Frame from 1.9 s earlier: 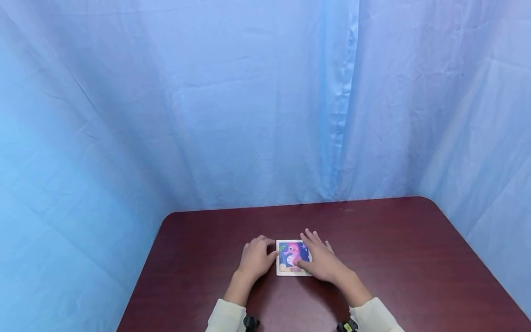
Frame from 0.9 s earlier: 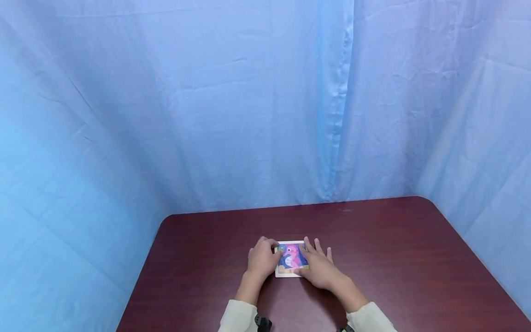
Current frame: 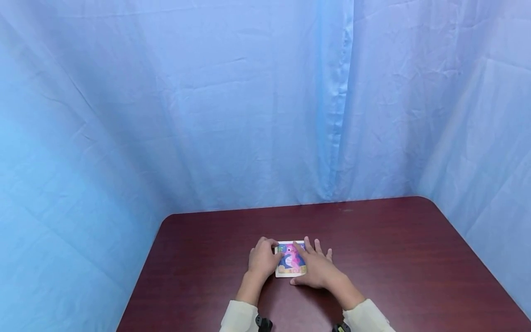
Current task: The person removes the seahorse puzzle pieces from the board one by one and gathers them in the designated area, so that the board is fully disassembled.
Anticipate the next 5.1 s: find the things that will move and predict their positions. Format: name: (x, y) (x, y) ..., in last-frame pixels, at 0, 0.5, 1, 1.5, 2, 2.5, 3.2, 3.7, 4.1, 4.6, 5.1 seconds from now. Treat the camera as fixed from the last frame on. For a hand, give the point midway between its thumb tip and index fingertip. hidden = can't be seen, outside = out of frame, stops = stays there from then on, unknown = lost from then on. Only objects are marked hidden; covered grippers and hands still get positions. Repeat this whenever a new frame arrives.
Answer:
blue and green corner puzzle piece: (282, 248) (282, 248) (282, 248) (282, 248) (283, 248) (282, 248) (282, 246) (281, 246) (273, 247) (260, 248) (250, 251)
left hand: (284, 248) (284, 248) (284, 248) (285, 247) (285, 248) (285, 248) (285, 244) (282, 242) (274, 241) (262, 241) (252, 243)

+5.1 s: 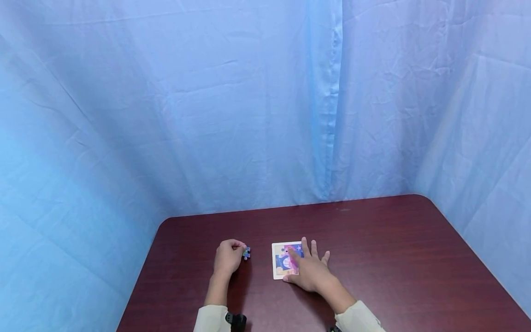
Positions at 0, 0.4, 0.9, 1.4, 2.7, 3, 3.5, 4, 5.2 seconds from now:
left hand: (249, 245) (244, 246) (242, 247) (242, 246) (270, 248) (279, 250) (287, 251) stops

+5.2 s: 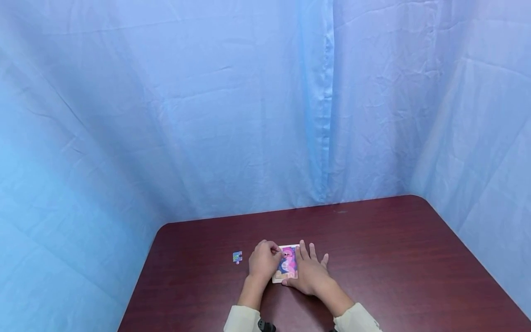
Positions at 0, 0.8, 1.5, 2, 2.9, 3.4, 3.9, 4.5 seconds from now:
pink seahorse head puzzle piece: (287, 252) (282, 248) (276, 250) (271, 250) (257, 253) (253, 254) stops
left hand: (285, 252) (282, 248) (276, 248) (270, 247) (256, 249) (251, 251) stops

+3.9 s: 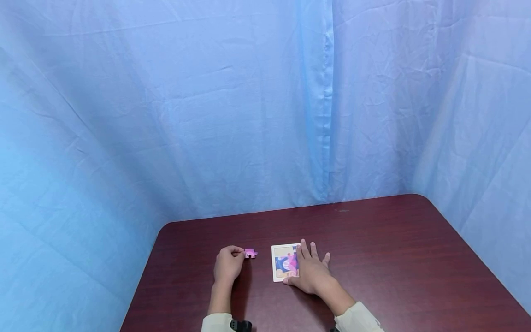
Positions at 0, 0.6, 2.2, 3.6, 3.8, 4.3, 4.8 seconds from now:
left hand: (249, 251) (249, 251) (263, 251) (284, 259) stops

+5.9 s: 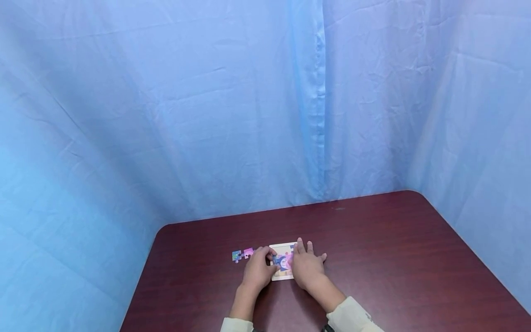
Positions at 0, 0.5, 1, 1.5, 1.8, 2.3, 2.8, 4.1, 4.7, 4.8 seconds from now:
blue and white edge puzzle piece: (279, 261) (279, 261) (278, 261) (277, 260) (273, 258) (264, 264) (253, 266) (239, 269) stops
left hand: (281, 260) (279, 258) (278, 258) (278, 257) (274, 255) (265, 259) (254, 260) (239, 262) (241, 261) (244, 261)

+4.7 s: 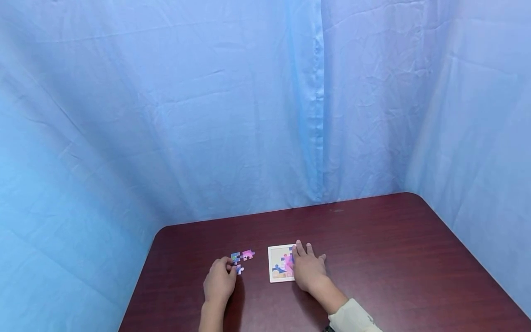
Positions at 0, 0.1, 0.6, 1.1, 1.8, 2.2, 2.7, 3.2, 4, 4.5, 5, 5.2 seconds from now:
blue and sandy corner puzzle piece: (277, 273) (277, 273) (277, 273) (277, 273) (277, 273) (278, 272) (278, 273) (274, 275) (245, 283) (238, 282) stops
left hand: (239, 263) (242, 263) (261, 264) (274, 267) (280, 270) (279, 271) (280, 271) (276, 271) (249, 276) (241, 275) stops

